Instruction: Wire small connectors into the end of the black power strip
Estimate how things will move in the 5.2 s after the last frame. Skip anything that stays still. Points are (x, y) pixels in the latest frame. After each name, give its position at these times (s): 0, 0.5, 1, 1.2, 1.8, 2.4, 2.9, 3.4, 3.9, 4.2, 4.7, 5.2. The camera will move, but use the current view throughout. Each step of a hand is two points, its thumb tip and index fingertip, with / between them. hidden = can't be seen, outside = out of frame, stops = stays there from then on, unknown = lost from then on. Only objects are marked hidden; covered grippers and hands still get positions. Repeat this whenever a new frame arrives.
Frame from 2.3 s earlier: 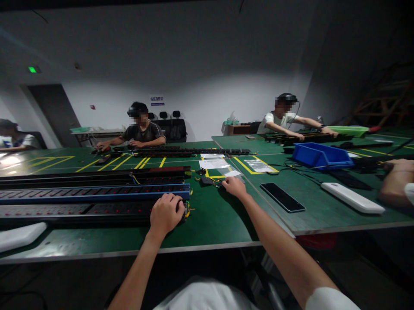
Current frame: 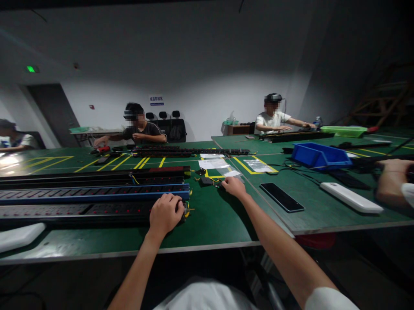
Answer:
small black connector with wires: (218, 184) (219, 189) (216, 191) (215, 191) (210, 195) (203, 202) (197, 207) (196, 208) (196, 211) stops
right hand: (223, 183)/(225, 186) (222, 186)/(223, 184) (218, 193)/(219, 189) (216, 194)/(216, 191) (212, 201)/(207, 196) (206, 208)/(200, 203) (200, 209)/(198, 206) (200, 208)/(198, 208) (201, 212)/(197, 210) (199, 209)/(195, 203) (198, 212)/(191, 204) (195, 209)/(195, 205)

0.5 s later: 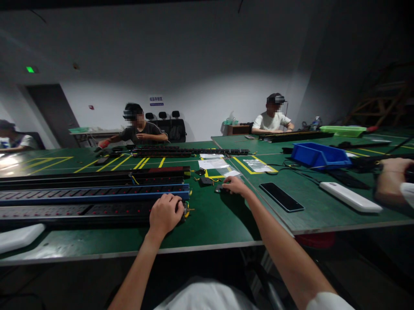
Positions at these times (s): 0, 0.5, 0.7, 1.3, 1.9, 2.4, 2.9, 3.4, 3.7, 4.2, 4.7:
small black connector with wires: (219, 189) (216, 191) (214, 191) (210, 195) (203, 202) (196, 207) (196, 208) (196, 211) stops
right hand: (222, 186)/(222, 184) (218, 193)/(218, 189) (215, 194)/(215, 191) (211, 201)/(207, 196) (206, 208)/(200, 203) (199, 209)/(197, 206) (199, 208)/(198, 208) (201, 212)/(196, 210) (199, 209)/(195, 203) (197, 212)/(191, 204) (194, 209)/(195, 205)

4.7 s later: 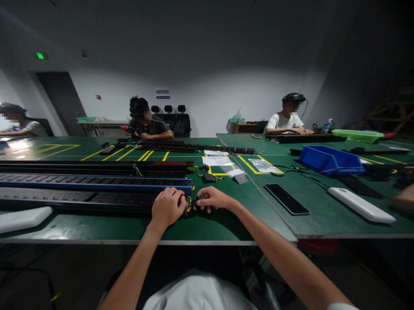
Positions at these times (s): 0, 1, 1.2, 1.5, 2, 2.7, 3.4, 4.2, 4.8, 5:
right hand: (196, 204)/(197, 201) (197, 200)/(193, 195) (202, 186)/(201, 184) (208, 180)/(208, 181) stops

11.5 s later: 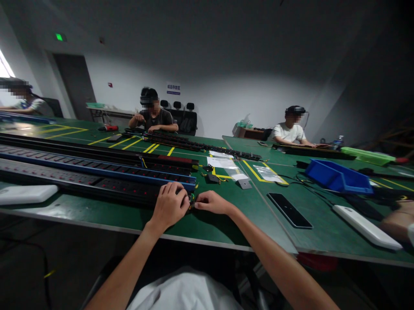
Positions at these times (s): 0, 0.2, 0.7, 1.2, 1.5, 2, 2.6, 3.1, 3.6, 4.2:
left hand: (186, 197)/(187, 197) (188, 206)/(190, 202) (188, 210)/(191, 206) (189, 211)/(193, 204) (189, 204)/(192, 194) (179, 193)/(184, 186) (179, 197)/(182, 188) (180, 197)/(183, 191) (183, 194)/(184, 193) (183, 194)/(184, 194)
right hand: (194, 205)/(197, 208) (194, 207)/(197, 206) (193, 211)/(199, 205) (195, 211)/(200, 206) (196, 211)/(201, 207) (198, 194)/(197, 191) (187, 193)/(187, 194) (194, 192)/(193, 190) (226, 221)/(225, 220) (225, 221)/(223, 220)

